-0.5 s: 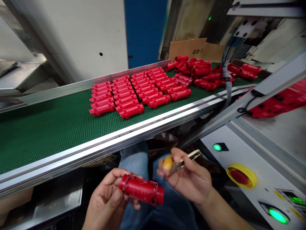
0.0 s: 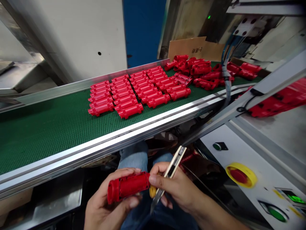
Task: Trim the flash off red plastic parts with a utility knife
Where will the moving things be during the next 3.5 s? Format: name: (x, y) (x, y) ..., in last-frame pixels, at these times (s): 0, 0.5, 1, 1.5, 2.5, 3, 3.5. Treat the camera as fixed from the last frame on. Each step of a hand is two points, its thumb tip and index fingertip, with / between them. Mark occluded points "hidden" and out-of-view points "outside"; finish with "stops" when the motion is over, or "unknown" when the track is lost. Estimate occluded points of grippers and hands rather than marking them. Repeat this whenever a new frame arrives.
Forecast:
red plastic part: (128, 187) (124, 185) (123, 188) (123, 187) (126, 183) (128, 180) (129, 175)
cream utility knife: (168, 177) (187, 200) (172, 213) (181, 210) (172, 215) (176, 167) (175, 219)
left hand: (141, 189)/(131, 174) (133, 182)/(127, 174) (130, 188)/(128, 177) (129, 189)/(126, 176) (135, 188)/(127, 173) (129, 181)/(124, 162) (126, 174)/(125, 157)
right hand: (146, 175)/(152, 183) (154, 185)/(146, 178) (146, 200)/(140, 197) (158, 200)/(144, 193) (149, 199)/(147, 203) (170, 178)/(164, 179) (154, 223)/(141, 203)

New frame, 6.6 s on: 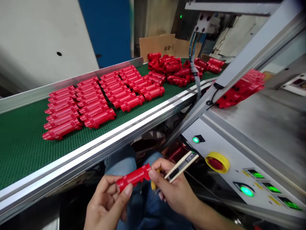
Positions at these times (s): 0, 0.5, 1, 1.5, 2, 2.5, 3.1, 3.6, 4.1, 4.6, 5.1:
red plastic part: (135, 178) (131, 179) (133, 178) (130, 187) (124, 196) (120, 205) (119, 211) (120, 202) (121, 193) (118, 199) (118, 204)
cream utility knife: (177, 171) (174, 171) (177, 172) (181, 189) (176, 194) (173, 208) (167, 203) (168, 212) (164, 218) (165, 217) (160, 227)
right hand: (147, 169)/(151, 179) (147, 167)/(150, 179) (146, 171)/(150, 181) (144, 186)/(147, 193) (139, 193)/(143, 201) (139, 208)/(133, 198) (132, 215)/(125, 202) (132, 203)/(127, 197) (137, 205)/(132, 196) (131, 211)/(126, 201) (137, 212)/(128, 214)

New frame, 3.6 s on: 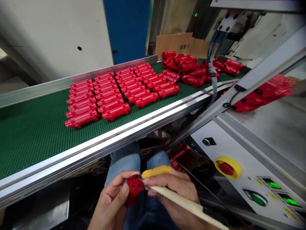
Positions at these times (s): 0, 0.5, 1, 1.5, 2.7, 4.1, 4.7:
red plastic part: (134, 190) (135, 182) (134, 186) (132, 191) (135, 185) (132, 183) (131, 184)
cream utility knife: (184, 204) (179, 209) (183, 207) (176, 217) (171, 172) (180, 185) (178, 207)
left hand: (130, 180)/(136, 174) (137, 188)/(127, 176) (134, 186)/(132, 173) (129, 183)/(135, 174) (138, 193)/(127, 180) (134, 187)/(126, 177) (134, 187)/(127, 175)
right hand: (147, 192)/(143, 186) (151, 194)/(148, 185) (148, 198)/(144, 189) (154, 200)/(144, 201) (150, 170)/(146, 173) (148, 184)/(146, 178) (141, 201)/(139, 188)

